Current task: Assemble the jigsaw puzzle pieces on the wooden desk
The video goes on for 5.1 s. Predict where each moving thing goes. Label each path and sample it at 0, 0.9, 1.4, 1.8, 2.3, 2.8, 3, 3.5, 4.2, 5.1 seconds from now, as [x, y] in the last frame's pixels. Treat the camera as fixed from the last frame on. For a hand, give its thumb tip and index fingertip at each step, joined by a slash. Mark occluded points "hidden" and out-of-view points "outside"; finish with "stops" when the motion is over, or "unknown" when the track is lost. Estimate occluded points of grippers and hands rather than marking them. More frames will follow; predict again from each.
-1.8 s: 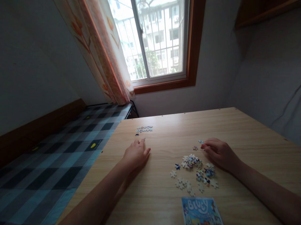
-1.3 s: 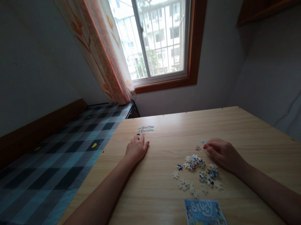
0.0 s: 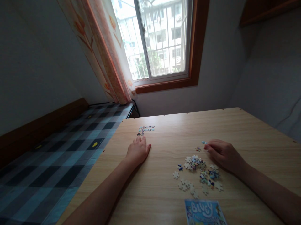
navy and white puzzle piece: hidden hidden hidden [211, 168] [212, 167] [208, 156] [204, 148] hidden hidden [209, 150]
dark multicolored puzzle piece: hidden hidden hidden hidden hidden hidden hidden hidden [178, 159] [152, 145]
left hand: [150, 144]/[145, 138] [146, 140]/[142, 135] [147, 140]/[145, 134] [148, 140]/[144, 140] [147, 140]/[143, 140] [147, 140]/[144, 141] [147, 141]/[145, 143] [159, 152]/[159, 154] [175, 159]/[176, 161] [153, 148]/[151, 152]
right hand: [206, 146]/[206, 151] [206, 146]/[206, 153] [208, 146]/[206, 152] [225, 176]/[217, 176] [221, 171]/[220, 174] [214, 158]/[214, 162] [209, 149]/[209, 153] [195, 165]/[194, 167] [200, 164]/[194, 159] unknown

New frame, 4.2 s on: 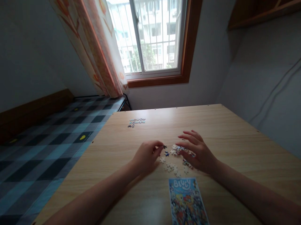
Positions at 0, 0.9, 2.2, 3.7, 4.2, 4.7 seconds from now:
dark multicolored puzzle piece: [164, 147] [141, 137] [137, 128] [136, 126] stops
left hand: [161, 147]/[163, 149] [142, 139]/[141, 143] [139, 135]/[137, 130] [140, 132]/[137, 128] stops

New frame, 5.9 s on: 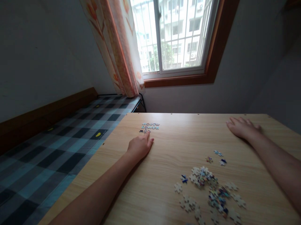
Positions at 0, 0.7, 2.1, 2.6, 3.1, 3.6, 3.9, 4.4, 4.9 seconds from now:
bright blue puzzle piece: hidden hidden [232, 211] [241, 214] [242, 220] outside outside outside outside
left hand: [152, 139]/[149, 133] [163, 146]/[155, 151] [160, 146]/[153, 150] [160, 146]/[153, 150] [160, 146]/[153, 150] [160, 146]/[153, 151] [160, 146]/[154, 150] [160, 146]/[153, 151] [160, 151]/[153, 155]
right hand: [227, 120]/[232, 118] [228, 124]/[232, 120] [240, 220]/[235, 211] [249, 220]/[247, 222] [241, 224]/[228, 214] outside outside outside [242, 202]/[230, 191]

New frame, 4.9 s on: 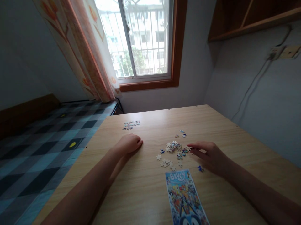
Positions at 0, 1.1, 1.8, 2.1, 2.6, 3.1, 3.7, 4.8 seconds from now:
cream puzzle piece with dark markings: hidden [153, 136] [138, 135] [138, 133] [135, 129] [134, 128] [135, 128] hidden
left hand: [143, 141]/[137, 146] [153, 138]/[155, 137] [136, 137]/[137, 138] [140, 137]/[138, 137] [140, 133]/[136, 130] [137, 133]/[135, 129] stops
right hand: [191, 150]/[187, 148] [195, 147]/[192, 147] [197, 145]/[194, 148] [195, 148]/[193, 151] [193, 154]/[190, 155] [194, 152]/[190, 154] [197, 145]/[194, 148] [208, 169]/[197, 166]

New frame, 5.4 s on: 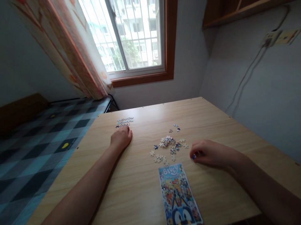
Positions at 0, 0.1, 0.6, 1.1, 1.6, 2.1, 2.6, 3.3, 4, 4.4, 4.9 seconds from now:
bright blue puzzle piece: [194, 157] [194, 156] [198, 151] [199, 149] [200, 146] [187, 120] [149, 122] [139, 127] [134, 125] [132, 126] [131, 125]
left hand: [130, 130]/[128, 130] [130, 130]/[128, 132] [131, 132]/[129, 137] [131, 132]/[130, 137] [131, 133]/[129, 137] [131, 133]/[130, 138] [116, 124]/[118, 132] [112, 124]/[115, 132] stops
right hand: [198, 159]/[193, 162] [198, 159]/[193, 162] [202, 153]/[199, 156] [206, 153]/[198, 152] [204, 149]/[198, 148] [187, 120]/[187, 119] [150, 123]/[152, 122] [138, 127]/[140, 125] [133, 126]/[139, 124] [132, 126]/[138, 125] [130, 126]/[138, 125]

